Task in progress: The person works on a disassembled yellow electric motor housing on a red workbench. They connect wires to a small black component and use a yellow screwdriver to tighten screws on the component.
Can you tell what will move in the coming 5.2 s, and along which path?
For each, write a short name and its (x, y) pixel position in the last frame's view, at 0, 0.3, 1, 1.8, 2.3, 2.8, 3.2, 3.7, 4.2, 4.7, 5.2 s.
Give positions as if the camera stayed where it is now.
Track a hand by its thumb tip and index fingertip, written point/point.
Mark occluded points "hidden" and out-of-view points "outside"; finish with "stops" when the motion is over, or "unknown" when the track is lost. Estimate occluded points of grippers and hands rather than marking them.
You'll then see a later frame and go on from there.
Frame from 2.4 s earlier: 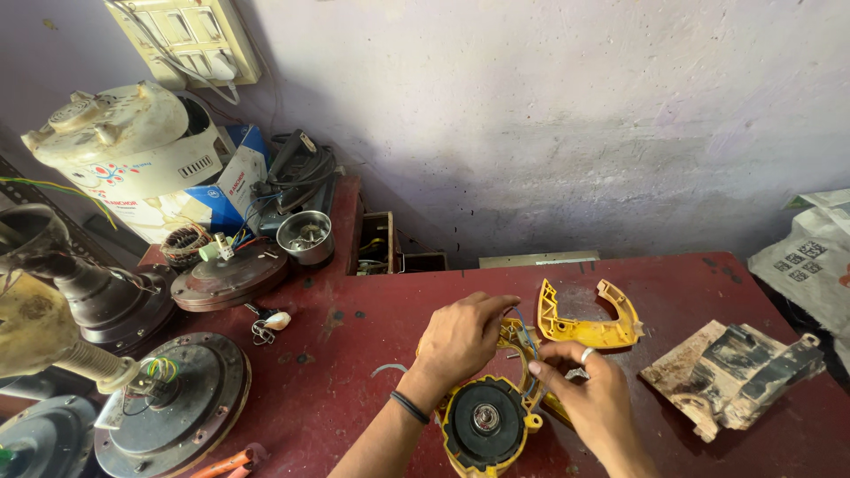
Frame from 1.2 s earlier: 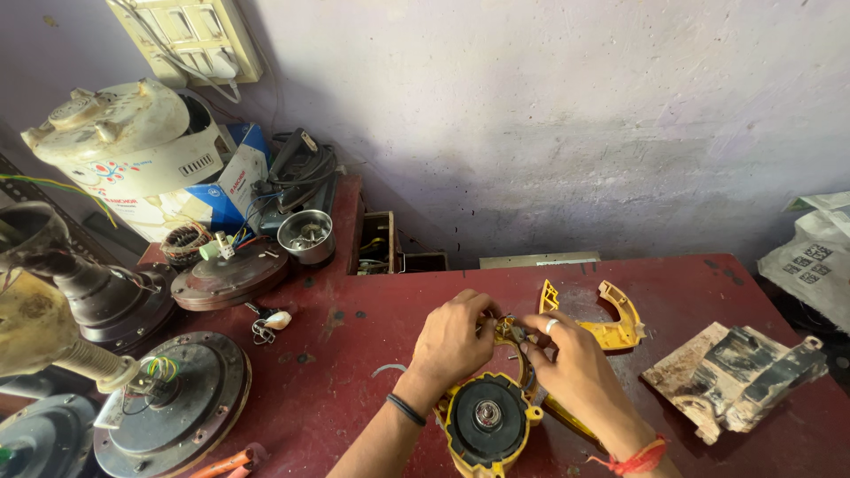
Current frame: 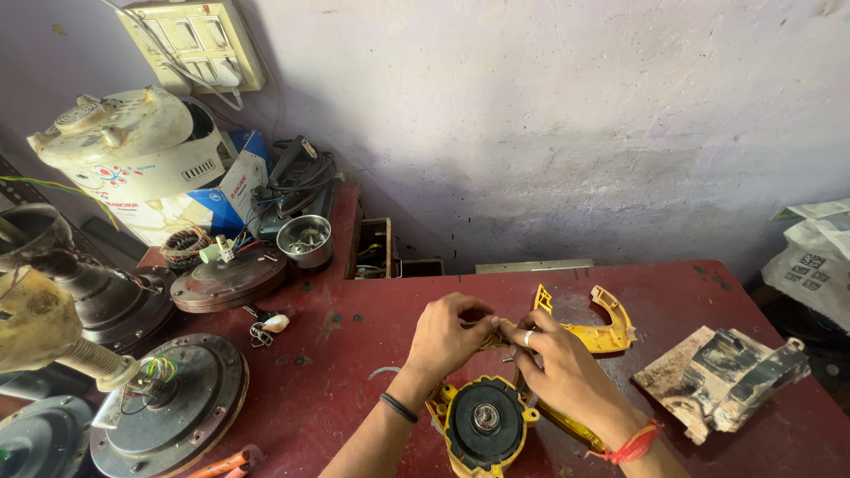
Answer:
yellow screwdriver: (576, 429) (576, 429) (576, 429) (576, 429) (576, 429) (576, 429) (561, 424) (623, 270) (585, 253) (526, 255) (510, 248)
white wires: (502, 333) (505, 330) (502, 330) (485, 327) (476, 324) (510, 332) stops
left hand: (496, 318)/(486, 317) (492, 327)/(486, 324) (492, 327)/(491, 322) (457, 318)/(461, 301) (450, 329)/(457, 313) (469, 339)/(473, 334) (477, 327)/(467, 329) (463, 316)/(482, 314) (469, 347)/(486, 335) (474, 326)/(498, 326) (471, 325)/(497, 324)
right hand: (519, 352)/(502, 327) (517, 346)/(515, 322) (519, 338)/(514, 321) (525, 335)/(519, 318) (489, 322)/(483, 304) (576, 354)/(572, 345) (566, 444)/(566, 420) (618, 313)/(632, 254) (586, 266)/(628, 212) (517, 266)/(550, 213) (500, 260)/(533, 210)

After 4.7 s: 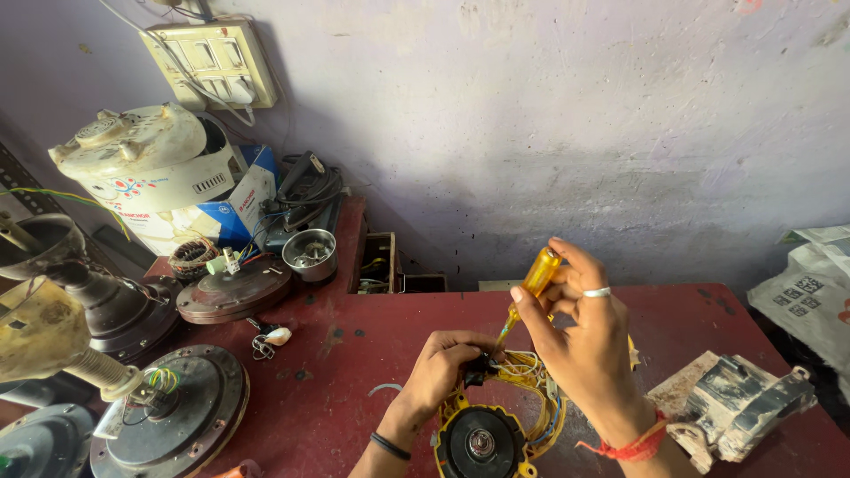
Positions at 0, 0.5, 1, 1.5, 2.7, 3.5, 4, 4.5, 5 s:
yellow screwdriver: (526, 295) (513, 288) (505, 292) (498, 289) (504, 295) (501, 298) (491, 301) (509, 301) (496, 305)
left hand: (475, 349)/(500, 350) (472, 349)/(499, 348) (476, 349)/(499, 347) (490, 341)/(505, 333) (485, 338)/(502, 341) (484, 336)/(501, 342) (461, 326)/(476, 339) (465, 337)/(473, 341) (468, 340)/(471, 344)
right hand: (520, 293)/(553, 242) (502, 287)/(536, 238) (495, 290)/(518, 241) (492, 294)/(498, 235) (505, 259)/(493, 264) (501, 255)/(495, 259) (479, 266)/(476, 270) (503, 259)/(497, 260) (487, 264)/(484, 267)

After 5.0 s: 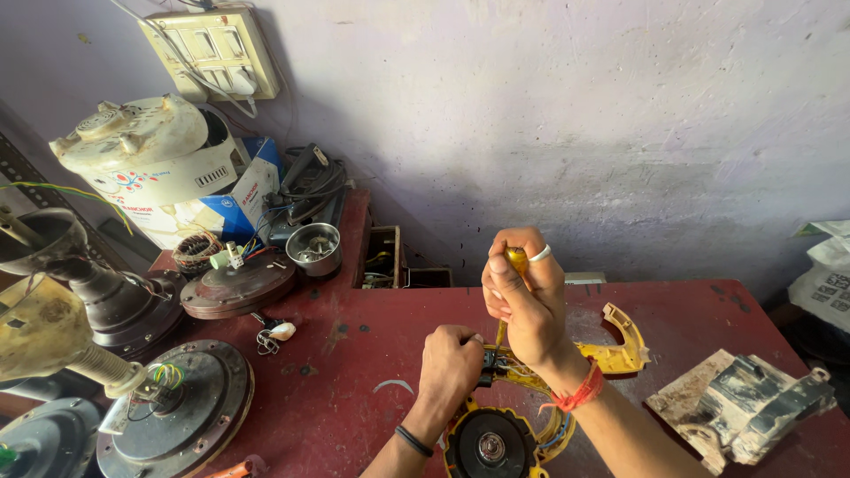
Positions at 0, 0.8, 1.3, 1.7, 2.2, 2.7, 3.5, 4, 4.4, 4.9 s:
yellow screwdriver: (507, 303) (511, 300) (510, 302) (499, 308) (501, 321) (598, 432) outside stops
left hand: (475, 337)/(478, 341) (494, 342)/(501, 346) (490, 343)/(501, 352) (492, 346)/(500, 356) (488, 342)/(499, 353) (407, 355)/(413, 344) (414, 350)/(421, 348) (434, 356)/(441, 352) (424, 356)/(430, 349) (408, 351)/(424, 339)
right hand: (497, 260)/(493, 263) (495, 248)/(498, 262) (527, 228)/(528, 266) (516, 244)/(520, 283) (538, 271)/(554, 306) (609, 428)/(611, 431) (559, 446)/(568, 414) (568, 368)/(570, 357) (506, 364)/(512, 363) (510, 365)/(518, 363)

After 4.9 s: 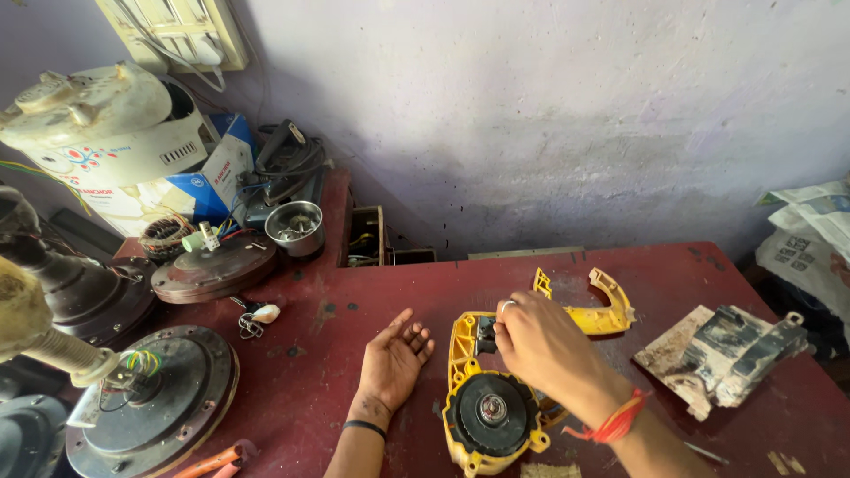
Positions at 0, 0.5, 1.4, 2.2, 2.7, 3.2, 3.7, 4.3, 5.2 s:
yellow screwdriver: (684, 442) (614, 412) (571, 259) (534, 268) (531, 266) (527, 266) (523, 271) (516, 268) (515, 273)
right hand: (501, 325)/(509, 323) (592, 379)/(595, 365) (576, 235)/(611, 174) (543, 247)/(557, 196) (539, 246)/(552, 194) (535, 248)/(547, 195) (530, 239)/(536, 200) (528, 230)/(533, 197) (523, 230)/(532, 206)

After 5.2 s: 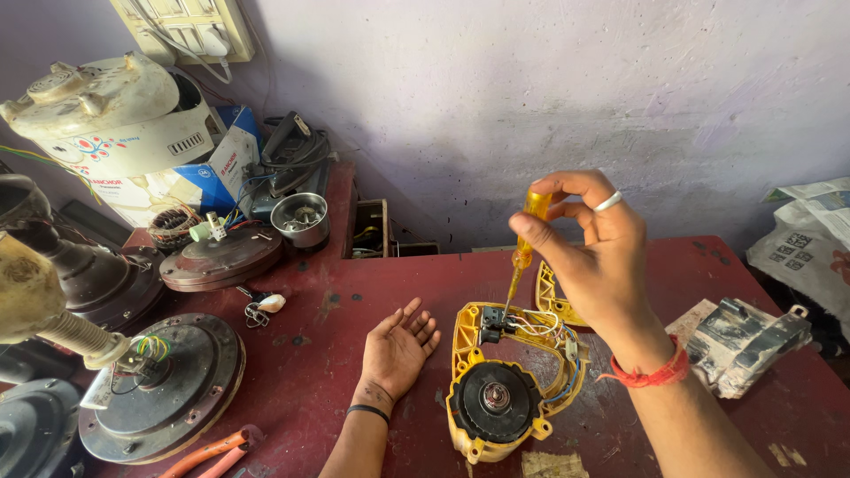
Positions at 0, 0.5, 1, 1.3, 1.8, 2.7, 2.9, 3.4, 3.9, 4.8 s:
yellow screwdriver: (523, 248) (526, 244) (525, 247) (528, 244) (529, 247) (551, 244) (554, 244) (649, 351) (596, 422) (602, 425)
right hand: (530, 218)/(539, 193) (536, 217)/(546, 188) (535, 217)/(540, 193) (538, 213)/(549, 191) (539, 218)/(549, 188) (557, 217)/(574, 185) (568, 221)/(585, 186) (629, 277)/(636, 250) (577, 367)/(582, 352) outside/(764, 437)

